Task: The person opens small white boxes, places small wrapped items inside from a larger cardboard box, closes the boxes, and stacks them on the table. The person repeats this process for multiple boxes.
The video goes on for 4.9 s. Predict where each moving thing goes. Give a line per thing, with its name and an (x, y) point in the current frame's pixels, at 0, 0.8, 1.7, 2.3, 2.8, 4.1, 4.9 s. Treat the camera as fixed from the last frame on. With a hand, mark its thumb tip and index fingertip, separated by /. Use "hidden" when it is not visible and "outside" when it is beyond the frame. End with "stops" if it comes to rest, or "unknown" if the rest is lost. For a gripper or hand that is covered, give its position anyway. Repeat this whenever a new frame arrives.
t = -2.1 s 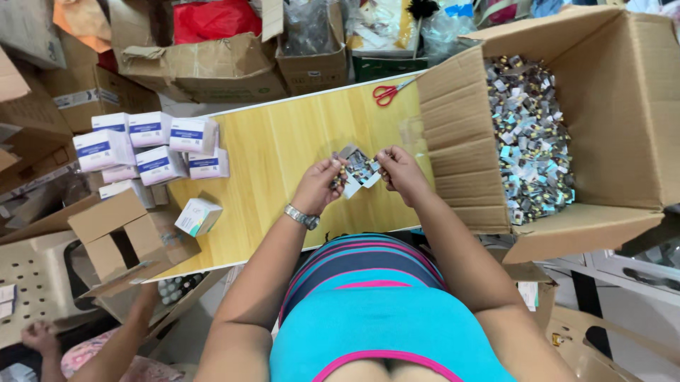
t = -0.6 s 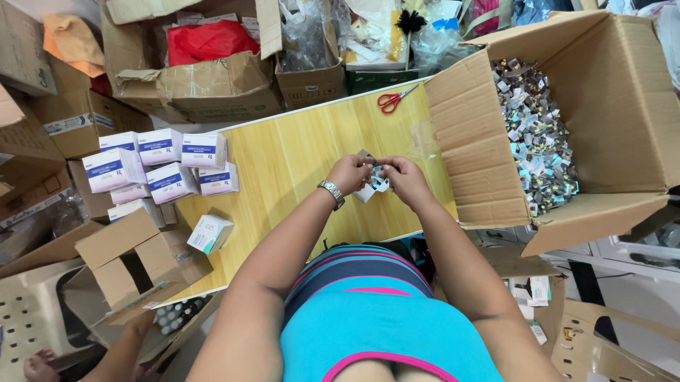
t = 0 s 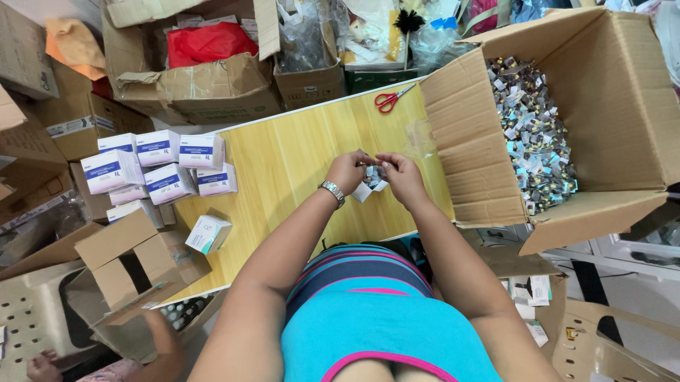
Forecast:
small white and teal box: (370, 181) (370, 181) (370, 181) (370, 181) (367, 178) (355, 179) (353, 178)
left hand: (364, 167)/(372, 163) (364, 163)/(369, 162) (370, 163)/(375, 156) (371, 163)/(378, 153) (328, 175)/(330, 148) (350, 199)/(339, 175) (355, 201)/(321, 164)
right hand: (383, 164)/(377, 157) (391, 162)/(382, 157) (385, 157)/(376, 154) (395, 163)/(387, 156) (388, 191)/(394, 177) (382, 208)/(380, 202) (531, 150)/(534, 142)

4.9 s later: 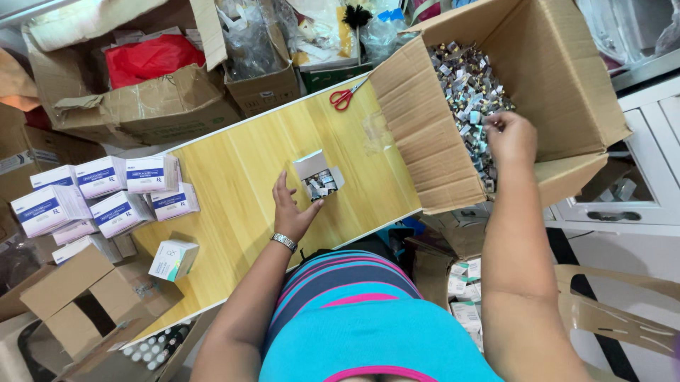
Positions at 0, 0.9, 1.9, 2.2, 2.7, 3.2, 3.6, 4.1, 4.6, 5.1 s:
small white and teal box: (318, 180) (319, 181) (317, 185) (316, 183) (321, 184) (319, 185) (319, 183) (318, 185) (305, 200) (187, 233)
left hand: (322, 204)/(283, 170) (315, 210)/(295, 177) (313, 202)/(299, 176) (316, 204)/(318, 178) (316, 201)/(320, 179) (316, 203)/(319, 179) (311, 200)/(321, 190) (318, 199)/(316, 197) (306, 211)/(303, 203) (187, 254)/(169, 229)
right hand: (486, 134)/(488, 127) (339, 177)/(331, 168) (330, 197)/(323, 186) (330, 192)/(322, 187) (337, 195)/(341, 188) (334, 194)/(334, 191) (333, 196)/(335, 195) (321, 198)/(324, 186) (317, 214)/(318, 206) (305, 222)/(300, 212)

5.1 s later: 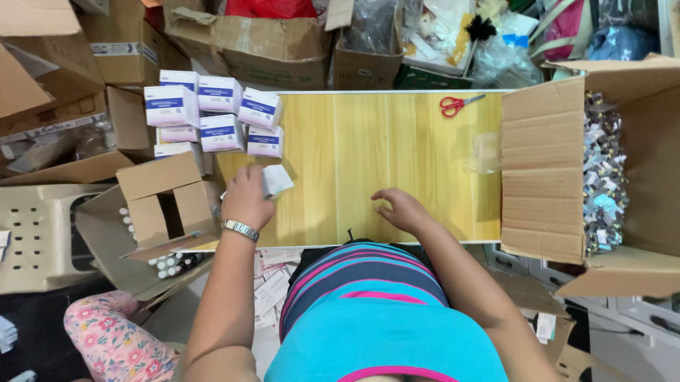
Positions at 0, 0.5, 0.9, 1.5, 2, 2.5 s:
small white and teal box: (276, 179) (242, 187) (244, 187) (312, 156) (289, 162) (253, 184)
small white and teal box: (250, 195) (250, 195) (250, 195) (250, 195) (250, 195) (302, 156)
left hand: (267, 199)/(260, 170) (247, 204)/(224, 182) (255, 199)/(233, 174) (315, 165)/(307, 138) (296, 176)/(278, 147) (252, 196)/(250, 170)
right hand: (378, 208)/(375, 197) (377, 208)/(374, 197) (378, 208)/(375, 197) (382, 208)/(380, 197) (376, 212)/(374, 191) (306, 177)/(308, 144)

